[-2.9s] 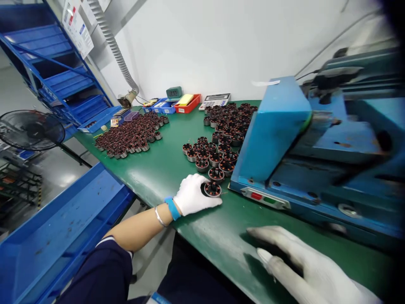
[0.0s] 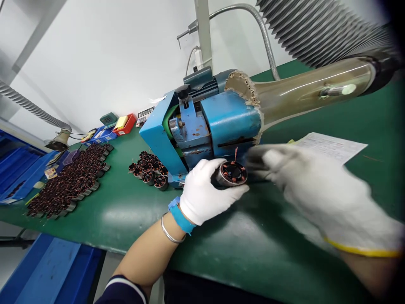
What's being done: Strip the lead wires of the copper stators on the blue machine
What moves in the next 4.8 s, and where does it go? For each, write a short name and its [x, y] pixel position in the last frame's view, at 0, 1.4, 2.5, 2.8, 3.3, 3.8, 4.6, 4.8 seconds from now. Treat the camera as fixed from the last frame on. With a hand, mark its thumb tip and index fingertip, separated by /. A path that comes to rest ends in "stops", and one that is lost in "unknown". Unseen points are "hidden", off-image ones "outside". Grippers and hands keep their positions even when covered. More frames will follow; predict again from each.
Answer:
copper-wound stator: [232, 175] [233, 158] [215, 182] [220, 184] [225, 188] [220, 186] [234, 161] [237, 175]
left hand: [246, 185]/[230, 165] [242, 171]/[230, 156] [230, 209]/[214, 164] [231, 212]/[219, 164] [243, 205]/[222, 173] [232, 194]/[213, 174] [235, 167]/[224, 152] [241, 181]/[224, 164]

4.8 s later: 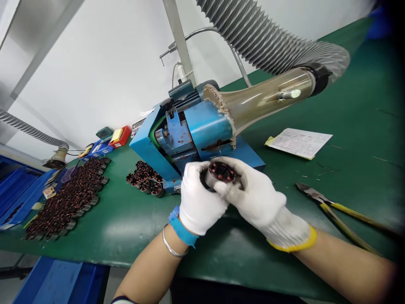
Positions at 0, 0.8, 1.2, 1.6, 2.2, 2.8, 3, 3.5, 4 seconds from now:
copper-wound stator: [221, 175] [192, 192] [186, 192] [189, 190] [209, 165] [189, 189] [182, 193] [187, 190] [216, 169]
left hand: [226, 180]/[209, 166] [219, 213]/[211, 180] [215, 210]/[204, 181] [219, 200]/[201, 177] [223, 166]/[208, 156] [220, 196]/[199, 177] [213, 197]/[197, 179] [214, 197]/[199, 176] [223, 172]/[206, 157]
right hand: [209, 180]/[210, 160] [217, 179]/[211, 180] [212, 179]/[216, 178] [219, 171]/[219, 164] [209, 161]/[206, 153] [213, 200]/[201, 174] [221, 189]/[210, 182] [210, 189]/[200, 170] [213, 169]/[210, 153]

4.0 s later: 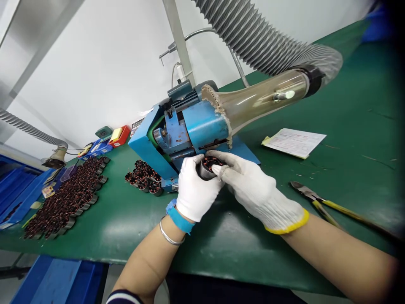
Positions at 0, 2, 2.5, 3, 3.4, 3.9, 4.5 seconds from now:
copper-wound stator: [211, 166] [71, 214] [71, 214] [71, 214] [71, 214] hidden hidden
copper-wound stator: hidden [128, 182] [127, 193] [128, 196] [133, 207] [194, 194] [215, 158]
left hand: [220, 170]/[203, 156] [125, 214]/[104, 204] [130, 198]/[130, 196] [131, 193]/[129, 191] [141, 206]/[136, 199] [206, 203]/[192, 185] [220, 163]/[213, 158]

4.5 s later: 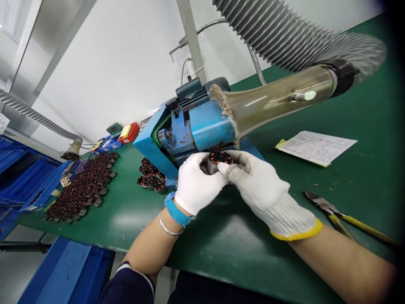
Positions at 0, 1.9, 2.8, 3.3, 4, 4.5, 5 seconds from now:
copper-wound stator: [219, 161] [207, 188] [221, 164] [200, 187] [201, 182] [206, 194] [208, 192]
left hand: [224, 166]/[217, 160] [225, 195]/[204, 179] [229, 169]/[211, 161] [220, 193]/[201, 176] [213, 193]/[199, 171] [219, 203]/[208, 181] [217, 194]/[205, 183]

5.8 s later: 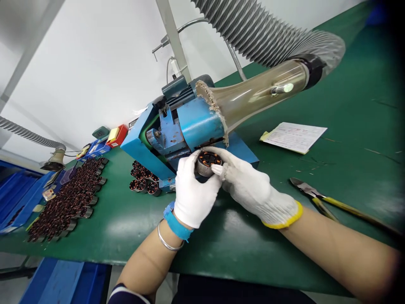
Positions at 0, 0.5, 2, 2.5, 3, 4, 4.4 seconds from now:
copper-wound stator: [208, 164] [211, 164] [201, 195] [203, 196] [204, 191] [211, 162] [205, 181]
left hand: [217, 168]/[204, 150] [219, 170]/[207, 152] [212, 197]/[198, 183] [215, 196]/[198, 184] [215, 193]/[197, 182] [228, 166]/[202, 156] [221, 187]/[197, 172]
right hand: [209, 165]/[202, 150] [210, 166]/[206, 151] [216, 165]/[213, 170] [236, 148]/[235, 152] unknown

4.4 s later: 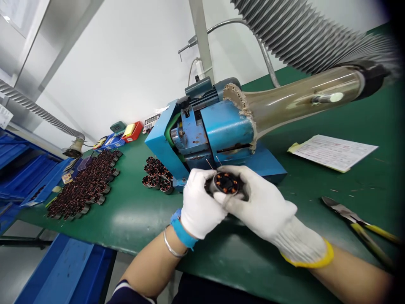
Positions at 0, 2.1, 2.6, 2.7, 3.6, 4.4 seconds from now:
copper-wound stator: hidden [198, 195] [228, 165] [229, 162] [216, 190] [218, 186]
left hand: [244, 192]/[218, 174] [211, 204]/[190, 185] [240, 167]/[219, 162] [242, 167]/[220, 162] [233, 194]/[208, 178] [228, 195]/[212, 172]
right hand: [216, 191]/[217, 169] [206, 214]/[205, 188] [224, 169]/[227, 155] [225, 167]/[227, 156] [215, 202]/[210, 179] [218, 188]/[217, 168]

